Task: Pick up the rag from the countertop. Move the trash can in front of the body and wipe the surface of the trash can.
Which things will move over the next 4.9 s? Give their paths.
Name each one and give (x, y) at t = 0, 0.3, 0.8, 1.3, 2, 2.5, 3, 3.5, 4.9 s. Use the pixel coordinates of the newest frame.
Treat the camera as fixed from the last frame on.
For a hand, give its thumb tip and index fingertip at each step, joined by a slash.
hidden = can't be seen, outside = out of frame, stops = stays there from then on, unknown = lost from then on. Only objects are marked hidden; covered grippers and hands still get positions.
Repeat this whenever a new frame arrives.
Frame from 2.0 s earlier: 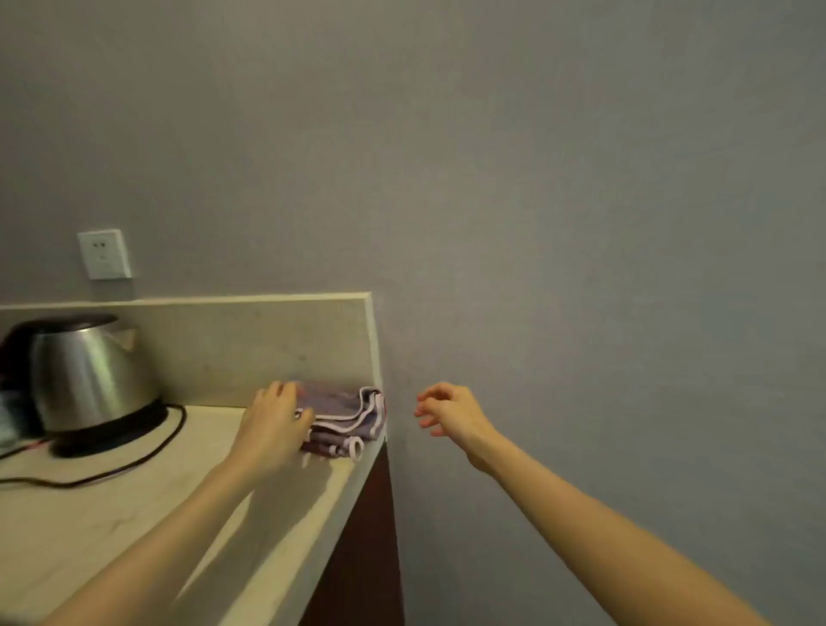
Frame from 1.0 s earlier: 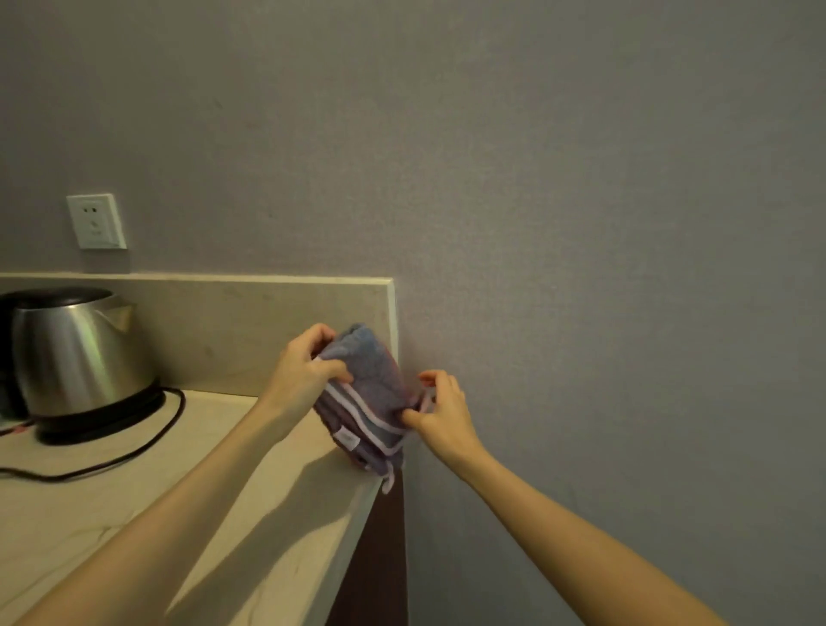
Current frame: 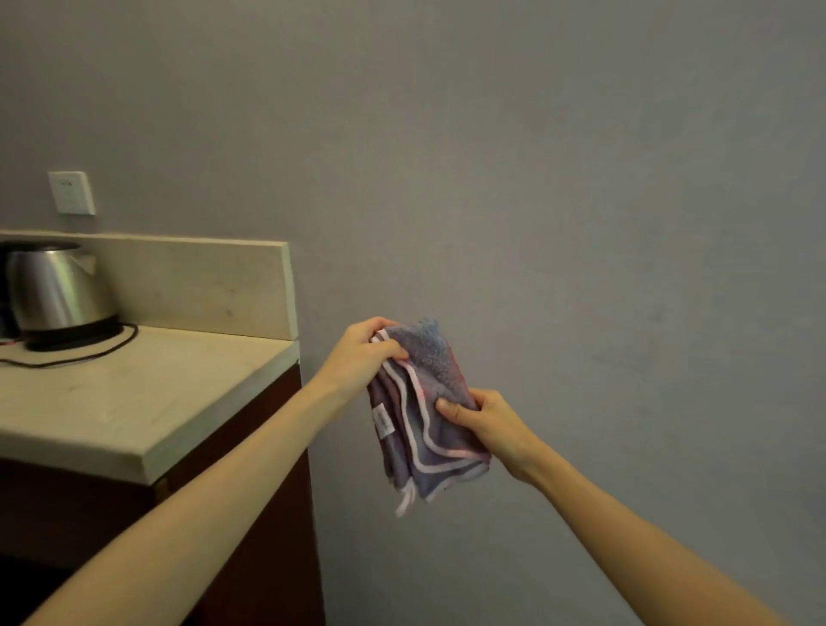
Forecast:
folded purple rag: (426, 407) (443, 439) (433, 454) (400, 486) (469, 621) outside outside outside outside
left hand: (402, 355)/(410, 337) (426, 388)/(431, 366) (423, 395)/(433, 373) (383, 435)/(394, 417) (420, 594)/(428, 587) outside outside outside outside
right hand: (432, 405)/(427, 410) (451, 455)/(441, 421) (441, 423)/(428, 407) (398, 466)/(391, 445) (472, 598)/(472, 597) outside outside outside outside

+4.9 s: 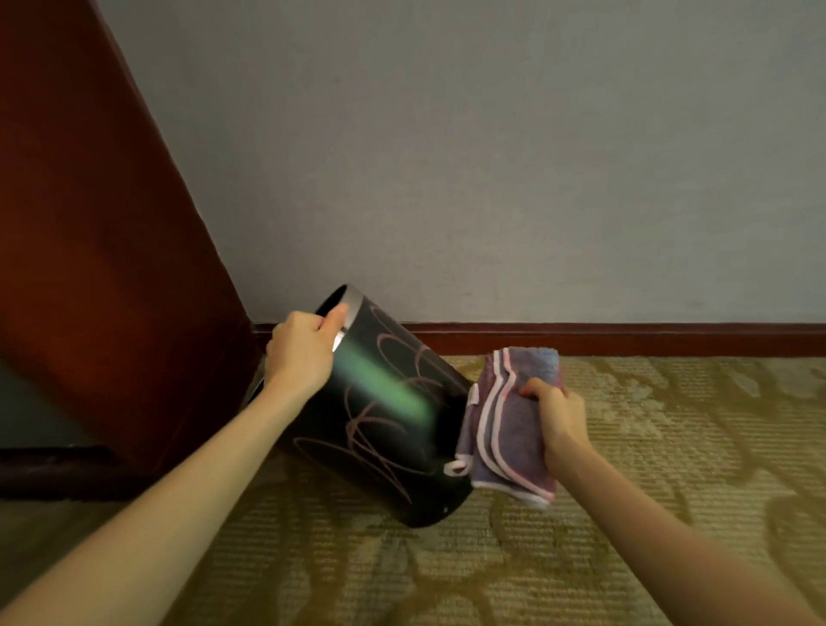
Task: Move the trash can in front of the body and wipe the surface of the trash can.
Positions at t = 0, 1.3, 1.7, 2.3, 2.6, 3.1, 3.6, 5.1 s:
folded purple rag: (512, 422) (437, 366) (414, 403) (443, 363) (424, 372) (422, 369) (404, 360) (420, 397)
black trash can with silver rim: (372, 407) (354, 424) (354, 409) (376, 419) (363, 412) (372, 414) (366, 412) (373, 410)
left hand: (340, 301)/(320, 352) (287, 317)/(269, 359) (315, 293)/(293, 325) (323, 304)/(300, 337) (321, 298)/(298, 331) (331, 301)/(310, 328) (316, 297)/(296, 326) (345, 300)/(319, 324)
right hand: (519, 387)/(521, 390) (430, 334)/(450, 331) (409, 378)/(434, 360) (433, 330)/(457, 333) (419, 335)/(444, 338) (420, 336)/(440, 338) (403, 327)/(426, 326) (416, 366)/(439, 358)

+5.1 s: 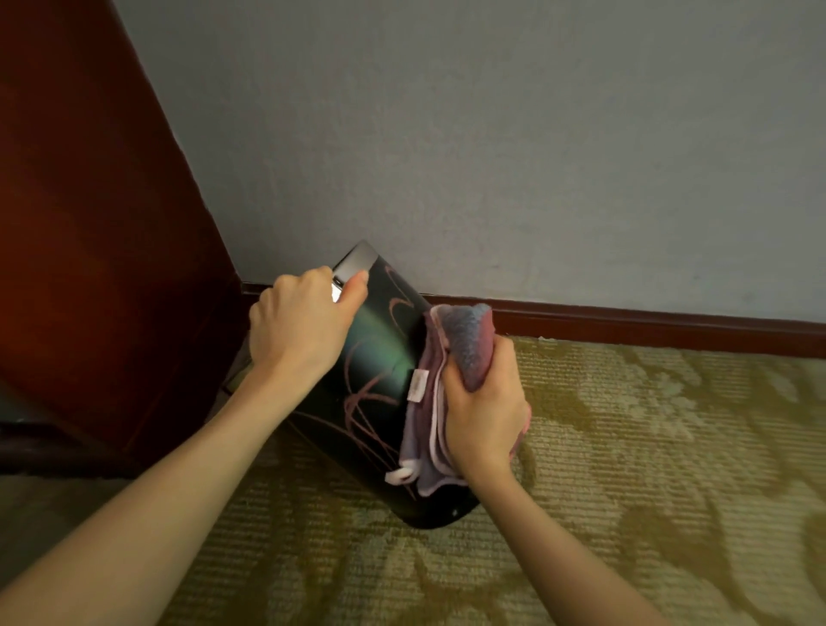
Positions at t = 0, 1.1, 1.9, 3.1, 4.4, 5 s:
folded purple rag: (449, 394) (458, 387) (488, 384) (374, 347) (421, 287) (394, 339)
black trash can with silver rim: (374, 387) (362, 391) (380, 393) (365, 390) (395, 390) (393, 386)
left hand: (365, 269)/(328, 296) (321, 271)/(296, 312) (346, 270)/(329, 315) (308, 278)/(300, 323) (380, 291)/(376, 334) (354, 260)/(345, 302)
right hand: (447, 356)/(475, 347) (457, 348)/(480, 349) (493, 347)/(513, 354) (361, 308)/(387, 284) (406, 247)/(429, 252) (387, 299)/(419, 278)

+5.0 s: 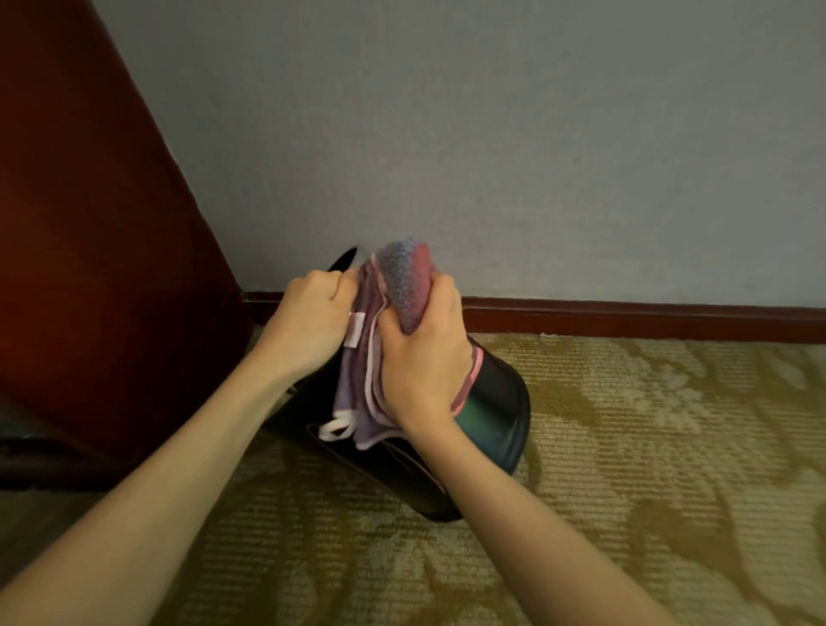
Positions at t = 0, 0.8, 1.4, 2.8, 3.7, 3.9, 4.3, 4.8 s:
folded purple rag: (392, 342) (456, 334) (471, 325) (471, 362) (394, 340) (428, 344) (504, 385) (417, 340)
black trash can with silver rim: (394, 390) (399, 388) (411, 389) (376, 388) (395, 386) (399, 383) (392, 384) (402, 387)
left hand: (350, 266)/(342, 308) (367, 266)/(355, 318) (398, 273)/(380, 324) (326, 263)/(321, 317) (359, 260)/(349, 302) (364, 252)/(346, 291) (350, 256)/(337, 303) (365, 260)/(354, 301)
right hand: (384, 303)/(416, 281) (451, 294)/(475, 301) (456, 285)/(479, 294) (467, 328)/(491, 330) (394, 300)/(427, 284) (428, 309)/(457, 302) (505, 351)/(529, 358) (424, 292)/(454, 294)

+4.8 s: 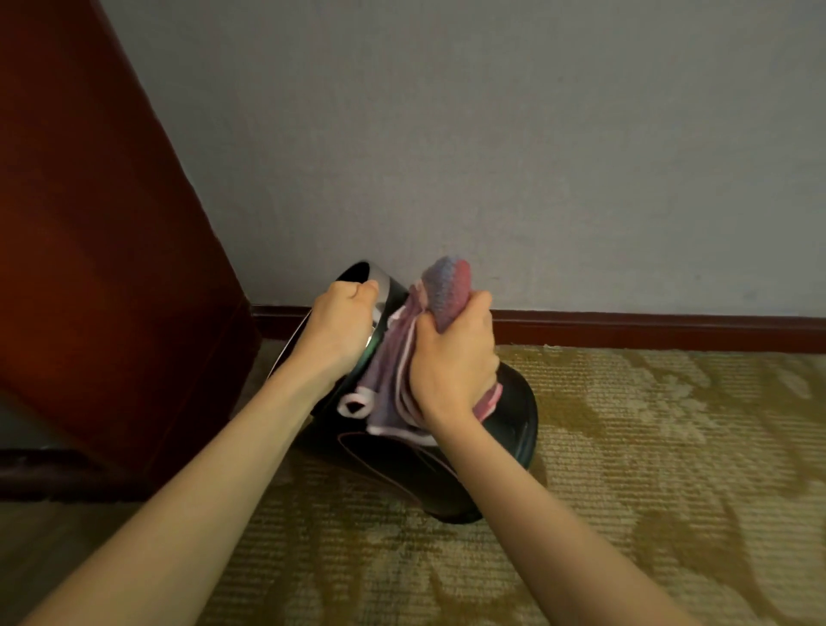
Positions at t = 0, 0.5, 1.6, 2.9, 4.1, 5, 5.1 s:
folded purple rag: (421, 351) (462, 360) (661, 483) (559, 431) (469, 364) stops
black trash can with silver rim: (407, 398) (402, 393) (511, 429) (415, 445) (374, 416) (385, 417) (385, 420)
left hand: (371, 275)/(361, 314) (359, 272)/(353, 314) (647, 403)/(606, 422) (397, 336)/(350, 395) (305, 319)/(283, 378) (321, 332)/(312, 388) (324, 331)/(311, 387)
right hand: (428, 305)/(456, 306) (463, 322)/(489, 320) (667, 448)/(673, 450) (562, 393)/(570, 392) (464, 331)/(484, 333) stops

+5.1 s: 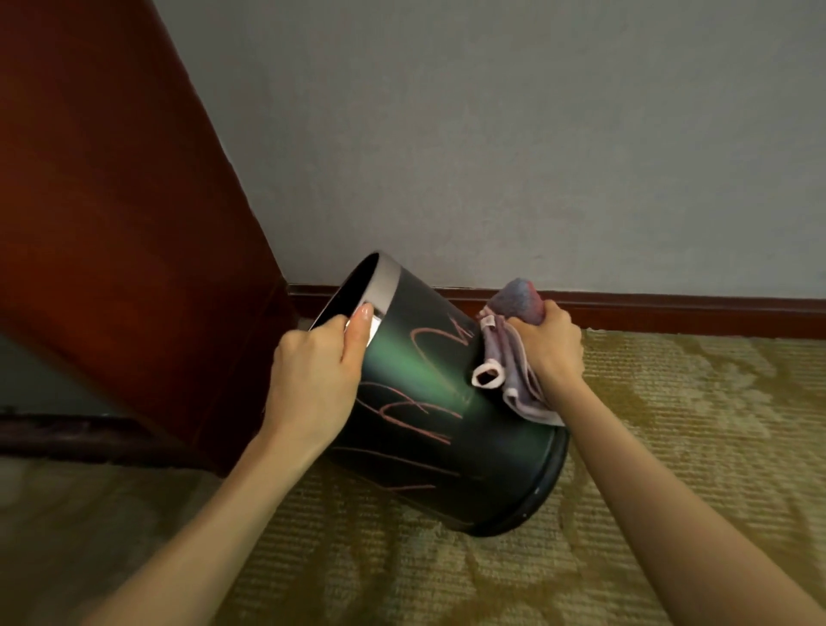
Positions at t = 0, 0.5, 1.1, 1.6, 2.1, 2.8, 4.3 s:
folded purple rag: (514, 348) (472, 382) (486, 324) (478, 351) (486, 306) (451, 312) (525, 380)
black trash can with silver rim: (429, 400) (417, 390) (417, 394) (432, 385) (424, 396) (422, 388) (416, 377)
left hand: (366, 307)/(352, 364) (362, 279)/(354, 339) (373, 291)/(366, 354) (411, 259)/(395, 319) (409, 296)/(394, 357) (405, 271)/(384, 330) (367, 254)/(352, 300)
right hand: (507, 313)/(525, 318) (471, 361)/(504, 338) (479, 289)/(501, 296) (483, 319)/(510, 314) (473, 273)/(490, 285) (458, 270)/(481, 275) (526, 357)/(553, 346)

